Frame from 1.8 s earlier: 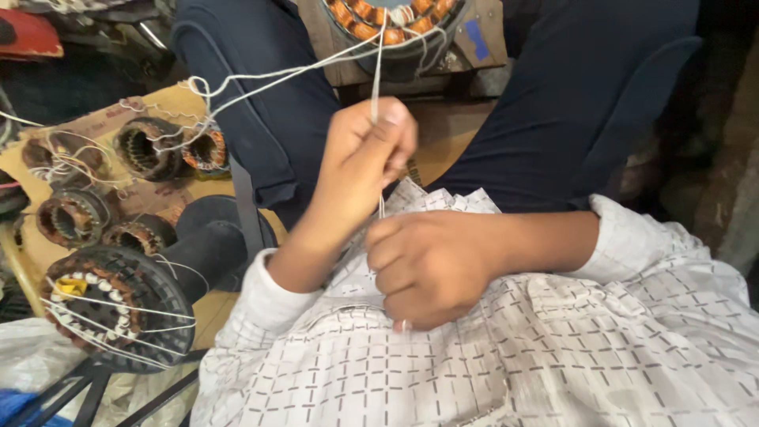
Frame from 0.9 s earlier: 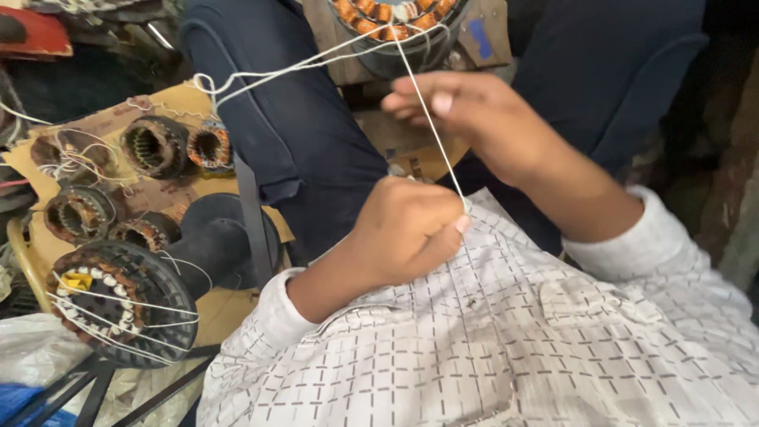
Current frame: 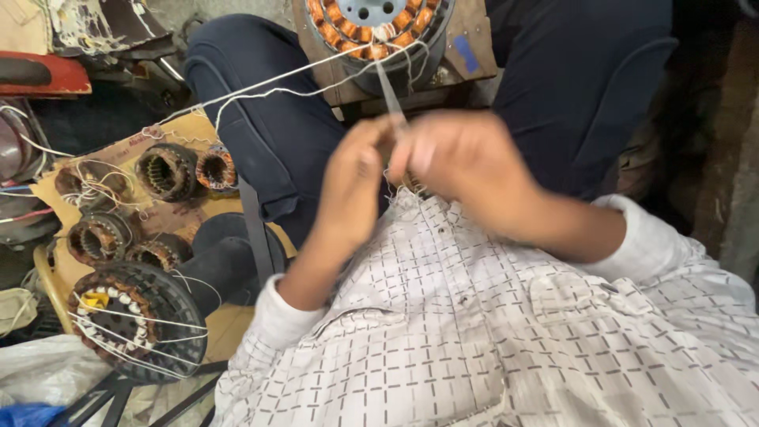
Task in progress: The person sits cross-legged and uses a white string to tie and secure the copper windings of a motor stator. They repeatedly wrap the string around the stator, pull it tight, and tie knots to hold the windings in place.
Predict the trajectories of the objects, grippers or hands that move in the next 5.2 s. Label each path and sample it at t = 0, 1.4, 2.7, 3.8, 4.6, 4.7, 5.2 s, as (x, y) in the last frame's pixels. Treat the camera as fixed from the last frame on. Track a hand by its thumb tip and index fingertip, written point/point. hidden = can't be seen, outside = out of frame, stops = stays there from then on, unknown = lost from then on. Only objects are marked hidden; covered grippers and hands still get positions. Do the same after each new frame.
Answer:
white string: (394, 107) (397, 99) (403, 126) (385, 145) (387, 136) (377, 151) (386, 66)
left hand: (385, 149)/(407, 142) (424, 229)/(429, 229) (414, 187)/(411, 208) (385, 210)/(388, 225) (402, 161)/(429, 140) (362, 129)/(394, 137) (375, 102)/(338, 61)
right hand: (415, 174)/(399, 186) (408, 126)/(388, 147) (389, 151)/(379, 165) (393, 191)/(380, 188) (402, 218)/(389, 228) (400, 212)/(389, 214) (402, 70)/(380, 85)

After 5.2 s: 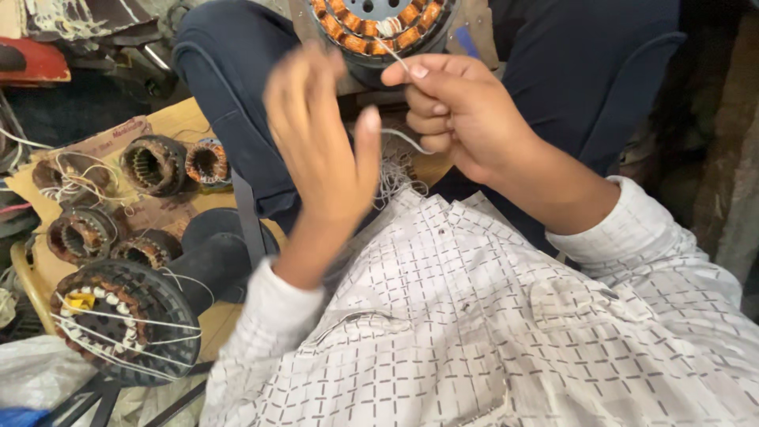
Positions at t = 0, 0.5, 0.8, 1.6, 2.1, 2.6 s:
white string: (403, 66) (381, 96) (455, 81) (493, 181) (531, 131) (531, 131)
left hand: (388, 103)/(353, 58) (386, 60)/outside (436, 151)/(417, 76) (373, 146)/(375, 146) (375, 182)/(377, 182) (383, 181)/(383, 178)
right hand: (417, 70)/(393, 84) (400, 127)/(380, 131) (524, 140)/(481, 104) (546, 112)/(534, 113) (426, 161)/(431, 156) (368, 185)/(376, 182)

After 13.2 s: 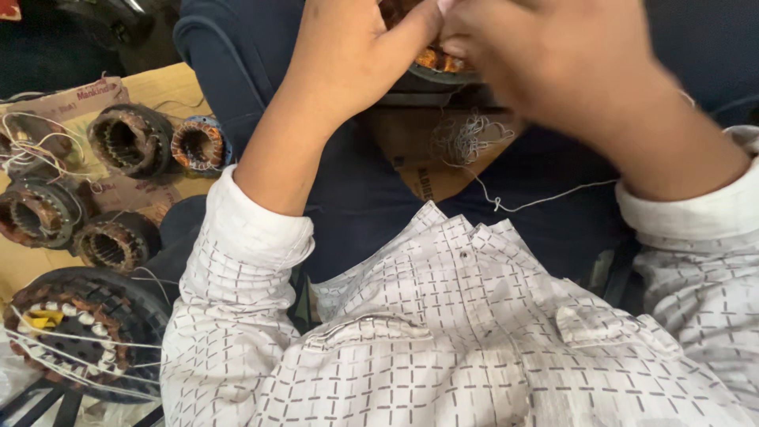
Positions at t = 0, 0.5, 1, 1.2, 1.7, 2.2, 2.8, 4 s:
white string: (492, 196) (492, 196) (614, 69) (438, 62) (428, 135) (476, 152) (456, 135) (470, 106)
left hand: (430, 13)/(405, 15) (433, 22)/(418, 19) (425, 26)/(429, 10) (427, 180)/(420, 153) (336, 169)/(376, 149) (467, 217)/(457, 220) (446, 222)/(433, 223) (454, 168)/(468, 176)
right hand: (469, 39)/(468, 26) (450, 73)/(455, 57) (424, 151)/(450, 139) (410, 273)/(423, 268) (405, 267)/(416, 255) (484, 108)/(443, 104) (468, 135)/(444, 126) (475, 176)/(472, 193)

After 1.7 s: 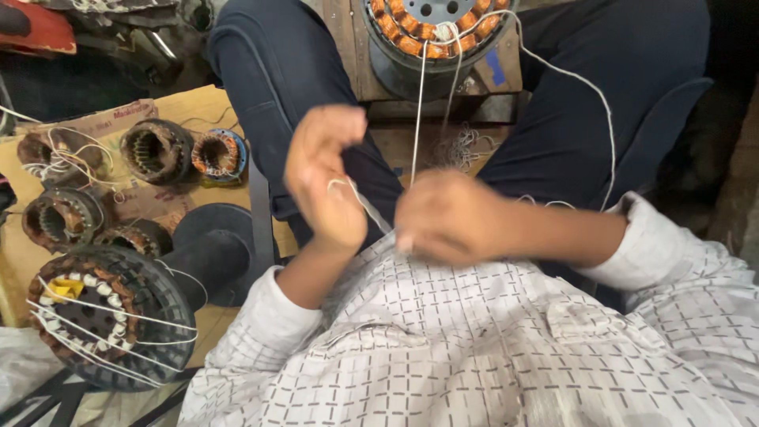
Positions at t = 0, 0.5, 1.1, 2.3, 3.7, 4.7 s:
white string: (416, 142) (462, 163) (446, 154) (453, 121) (451, 158) (432, 144)
left hand: (334, 163)/(370, 152) (455, 217)/(446, 223) (439, 230)/(427, 234) (441, 175)/(455, 185) (448, 228)/(436, 233) (445, 209)/(436, 205)
right hand: (396, 257)/(407, 249) (462, 116)/(428, 117) (453, 145)/(432, 138) (459, 177)/(458, 195) (455, 152)/(439, 159) (427, 184)/(412, 174)

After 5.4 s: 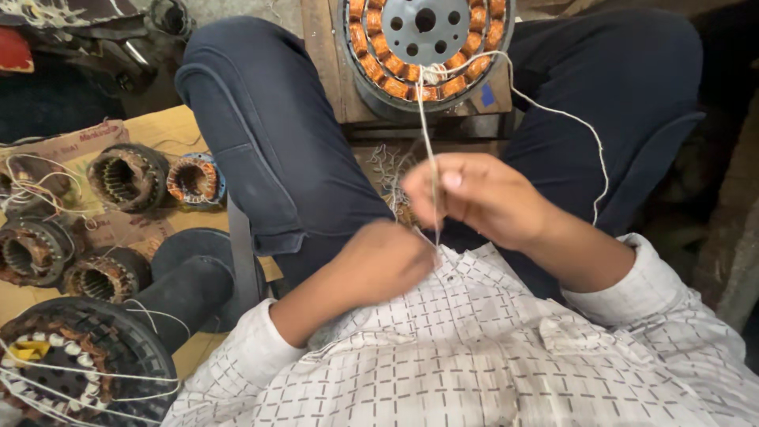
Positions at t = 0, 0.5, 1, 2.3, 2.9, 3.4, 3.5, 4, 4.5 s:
white string: (432, 166) (423, 181) (422, 184) (410, 158) (355, 192) (355, 192) (355, 192) (407, 189) (515, 162)
left hand: (437, 256)/(430, 262) (434, 241)/(423, 239) (429, 247)/(411, 249) (415, 187)/(420, 203) (361, 165)/(347, 153) (345, 159)/(332, 149) (343, 159)/(330, 150) (372, 166)/(357, 142) (357, 177)/(353, 173)
right hand: (438, 199)/(419, 209) (444, 190)/(420, 181) (438, 171)/(410, 168) (411, 206)/(410, 203) (470, 163)/(473, 153) (381, 145)/(385, 131) (376, 135)/(382, 128) (463, 176)/(454, 163) (602, 129)/(599, 118)

